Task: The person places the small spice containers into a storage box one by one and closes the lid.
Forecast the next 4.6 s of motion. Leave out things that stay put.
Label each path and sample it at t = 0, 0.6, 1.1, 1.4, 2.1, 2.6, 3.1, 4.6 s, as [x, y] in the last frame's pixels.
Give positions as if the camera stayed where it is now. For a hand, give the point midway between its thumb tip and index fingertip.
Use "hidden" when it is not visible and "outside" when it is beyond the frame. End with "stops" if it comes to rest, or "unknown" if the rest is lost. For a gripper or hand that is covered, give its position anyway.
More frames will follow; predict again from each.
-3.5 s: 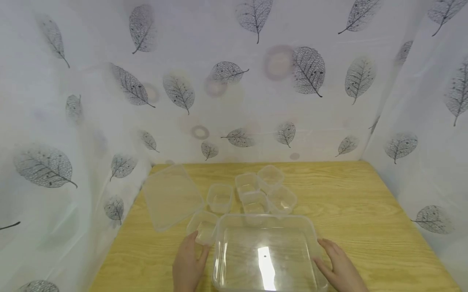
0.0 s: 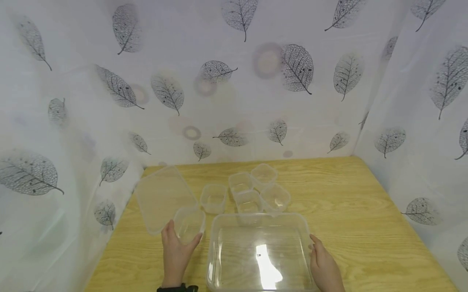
small clear plastic spice container: [189, 224] [198, 221] [204, 222] [207, 224] [220, 231] [226, 234] [233, 241] [242, 256]
left hand: [186, 228] [195, 227] [199, 229] [203, 230] [214, 236] [221, 240] [227, 246] [238, 257]

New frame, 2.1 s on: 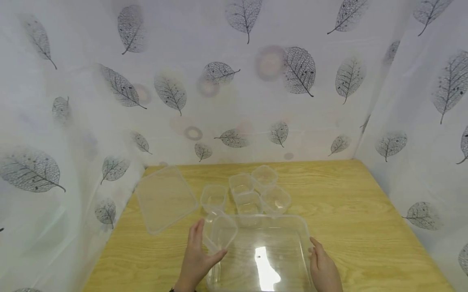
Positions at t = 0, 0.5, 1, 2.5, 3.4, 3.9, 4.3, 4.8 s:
small clear plastic spice container: [220, 231] [226, 235] [233, 242] [242, 257] [242, 258] [245, 258] [248, 256] [251, 255]
left hand: [215, 236] [221, 241] [227, 247] [238, 258] [234, 258] [237, 262] stops

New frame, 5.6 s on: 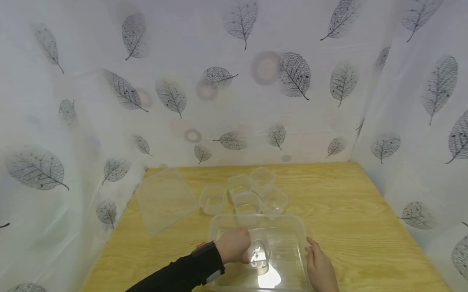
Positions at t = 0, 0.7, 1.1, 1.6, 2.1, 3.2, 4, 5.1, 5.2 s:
small clear plastic spice container: [254, 248] [263, 244] [268, 240] [273, 239] [278, 237] [281, 236] stops
left hand: [243, 257] [253, 249] [260, 241] [265, 239] [269, 238] [274, 236] [276, 233] stops

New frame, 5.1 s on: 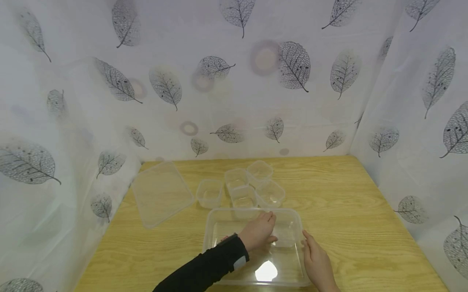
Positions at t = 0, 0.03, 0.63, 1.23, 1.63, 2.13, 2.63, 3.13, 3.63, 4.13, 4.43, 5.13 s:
small clear plastic spice container: [209, 194] [209, 194] [209, 194] [209, 194] [209, 194] [209, 194] [209, 194] [209, 194] [209, 194] [210, 195] [210, 193] [214, 181]
left hand: [276, 228] [276, 228] [277, 228] [274, 229] [253, 208] [217, 188] [212, 188] [214, 192] [210, 195] [210, 194] [209, 192] [212, 183]

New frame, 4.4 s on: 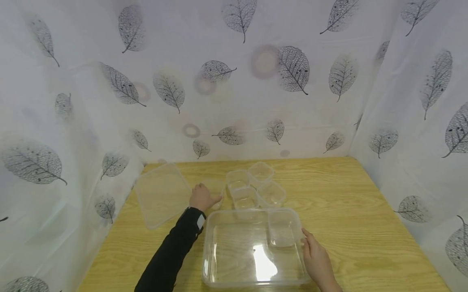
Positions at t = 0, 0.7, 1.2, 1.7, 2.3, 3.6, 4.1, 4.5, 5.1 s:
small clear plastic spice container: [212, 193] [216, 181] [237, 199] [247, 226] [249, 237] [249, 239] [248, 237] [248, 234] [253, 228]
left hand: [211, 192] [214, 183] [231, 200] [242, 226] [244, 237] [245, 239] [242, 237] [241, 234] [245, 230]

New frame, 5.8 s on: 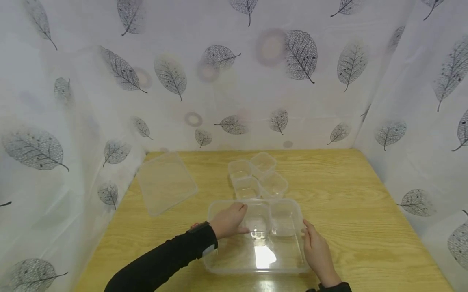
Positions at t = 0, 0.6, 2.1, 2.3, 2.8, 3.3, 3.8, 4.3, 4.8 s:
left hand: [247, 219] [247, 216] [228, 171] [227, 171] [230, 172] stops

